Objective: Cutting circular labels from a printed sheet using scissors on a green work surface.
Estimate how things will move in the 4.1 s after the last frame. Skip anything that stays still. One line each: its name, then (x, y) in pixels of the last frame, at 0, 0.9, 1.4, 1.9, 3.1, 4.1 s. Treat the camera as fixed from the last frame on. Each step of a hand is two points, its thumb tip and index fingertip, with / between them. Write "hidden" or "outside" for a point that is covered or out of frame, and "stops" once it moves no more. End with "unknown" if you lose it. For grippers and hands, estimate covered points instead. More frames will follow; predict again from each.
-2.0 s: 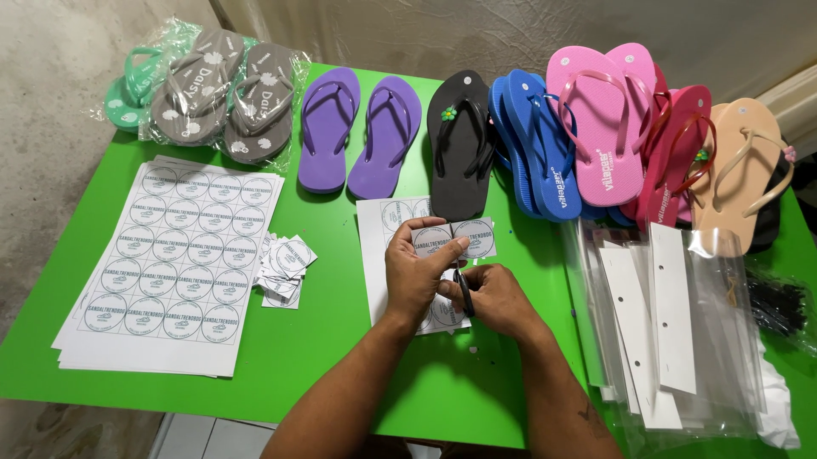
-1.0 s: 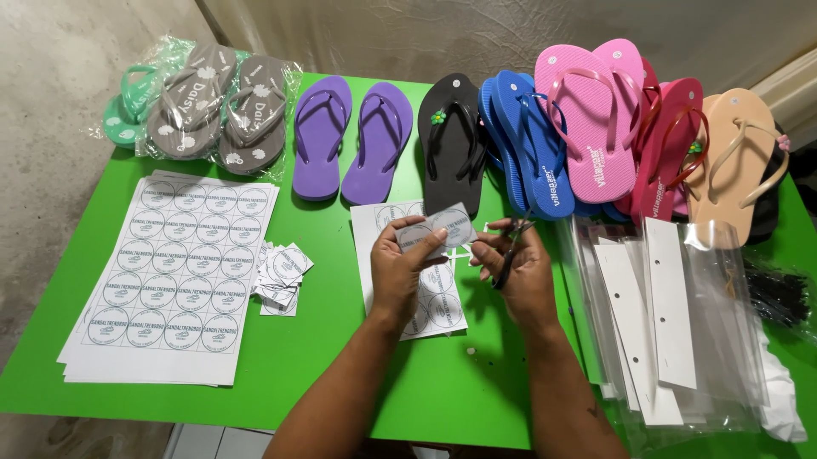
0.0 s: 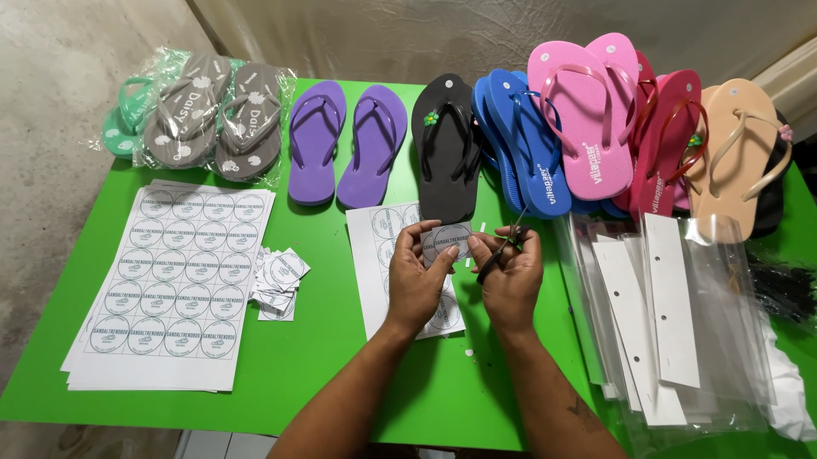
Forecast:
black-handled scissors: (503, 246) (488, 255) (500, 241) (492, 238) (485, 238) (490, 242)
two-column printed label sheet: (403, 272) (403, 272) (403, 272) (403, 272) (405, 273) (420, 227)
square cut-out label: (438, 245) (445, 248) (423, 231) (344, 224) hidden hidden
square cut-out label: (453, 241) (452, 246) (426, 229) (347, 225) hidden (282, 268)
left hand: (454, 249)/(438, 221) (449, 250)/(450, 230) (423, 234)/(422, 220) (346, 231)/(341, 223) (365, 233)/(343, 230) (402, 226)/(392, 219)
right hand: (470, 238)/(497, 232) (460, 242)/(490, 237) (469, 225)/(492, 224) (459, 228)/(461, 250) (452, 227)/(459, 236) (456, 238)/(485, 224)

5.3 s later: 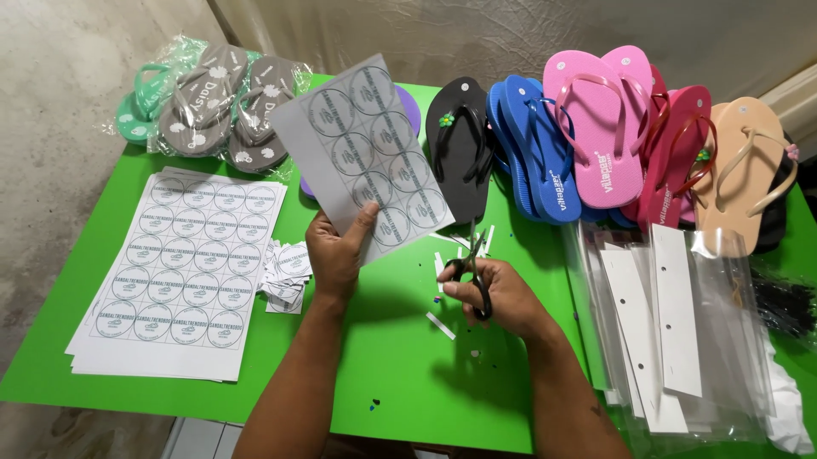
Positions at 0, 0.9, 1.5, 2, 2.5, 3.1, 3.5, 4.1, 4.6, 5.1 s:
black-handled scissors: (471, 268) (448, 296) (448, 295) stops
two-column printed label sheet: (365, 161) (410, 179) (420, 185) (419, 185) (419, 185) (415, 185) (410, 181) (406, 179) (400, 177) (397, 178)
left hand: (379, 202)/(366, 201) (410, 219)/(391, 224) (418, 223)/(402, 230) (420, 224)/(403, 229) (420, 224)/(405, 229) (418, 222)/(404, 228) (412, 221)/(397, 226) (409, 218)/(396, 221) stops
right hand: (443, 287)/(446, 281) (427, 313)/(444, 331) (427, 308)/(440, 328) (427, 307)/(443, 328) (426, 306)/(444, 327) (425, 303)/(446, 330) stops

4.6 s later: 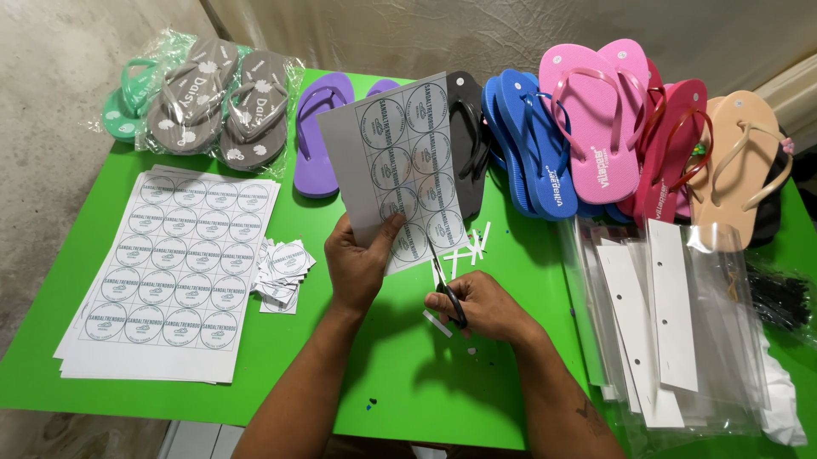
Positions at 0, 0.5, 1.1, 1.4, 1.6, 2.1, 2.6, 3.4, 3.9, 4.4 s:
two-column printed label sheet: (394, 173) (392, 174) (394, 174) (406, 180) (404, 179) (402, 179) (402, 180) (414, 187) stops
left hand: (402, 214)/(390, 215) (406, 211)/(388, 214) (417, 218)/(391, 213) (424, 224)/(400, 216) (424, 225)/(400, 214) (424, 223)/(400, 214) (423, 222)/(399, 213) (432, 230)/(409, 222) stops

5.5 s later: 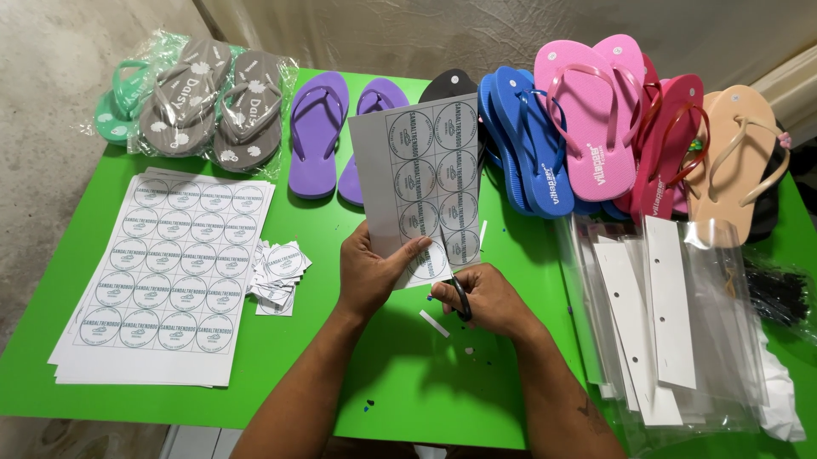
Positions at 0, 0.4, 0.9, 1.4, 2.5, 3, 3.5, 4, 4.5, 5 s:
two-column printed label sheet: (417, 191) (417, 191) (416, 191) (416, 191) (423, 197) (422, 197) (422, 196) (435, 203) stops
left hand: (433, 238)/(411, 226) (431, 237)/(409, 224) (432, 237)/(409, 225) (432, 237)/(410, 225) (438, 242)/(418, 229) (439, 242)/(418, 229) (432, 234)/(419, 231) (443, 243)/(429, 239) stops
right hand: (428, 286)/(447, 313) (428, 286)/(447, 313) (428, 286)/(448, 313) (429, 287)/(449, 313) (433, 281)/(450, 310) (432, 280)/(451, 310) (432, 281)/(451, 309) (438, 276)/(453, 305) stops

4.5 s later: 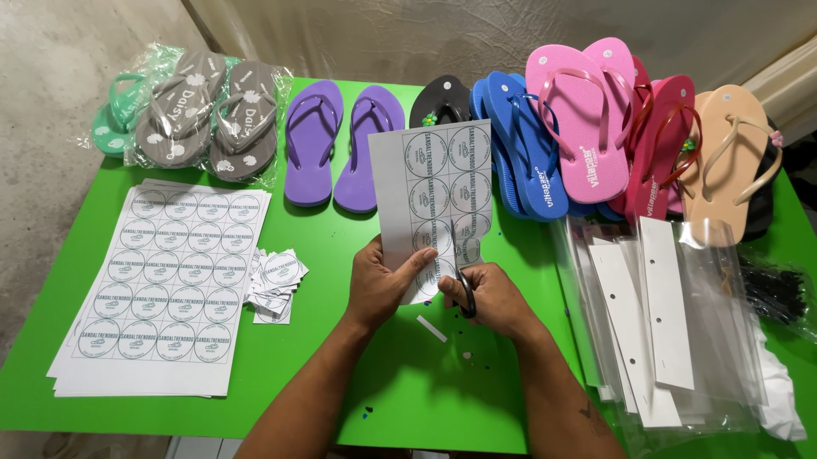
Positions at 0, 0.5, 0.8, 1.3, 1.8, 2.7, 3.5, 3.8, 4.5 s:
two-column printed label sheet: (430, 210) (427, 211) (425, 213) (415, 229) (415, 221) (414, 222) (423, 229) stops
left hand: (437, 248)/(424, 247) (436, 250)/(423, 248) (420, 233)/(411, 234) (406, 224)/(388, 218) (409, 226)/(389, 217) (406, 226)/(386, 216) (418, 232)/(397, 218) stops
right hand: (436, 278)/(450, 307) (436, 278)/(451, 308) (434, 282)/(452, 309) (427, 291)/(446, 317) (428, 290)/(446, 316) stops

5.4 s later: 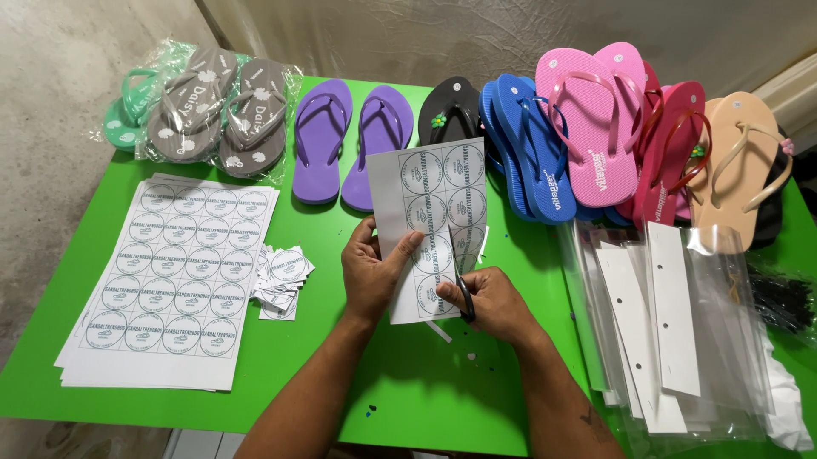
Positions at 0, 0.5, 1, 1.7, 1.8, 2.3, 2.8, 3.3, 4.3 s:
two-column printed label sheet: (428, 229) (411, 239) (419, 246) stops
right hand: (435, 287)/(467, 316) (431, 305)/(468, 322) (429, 301)/(465, 319) (430, 297)/(466, 317) stops

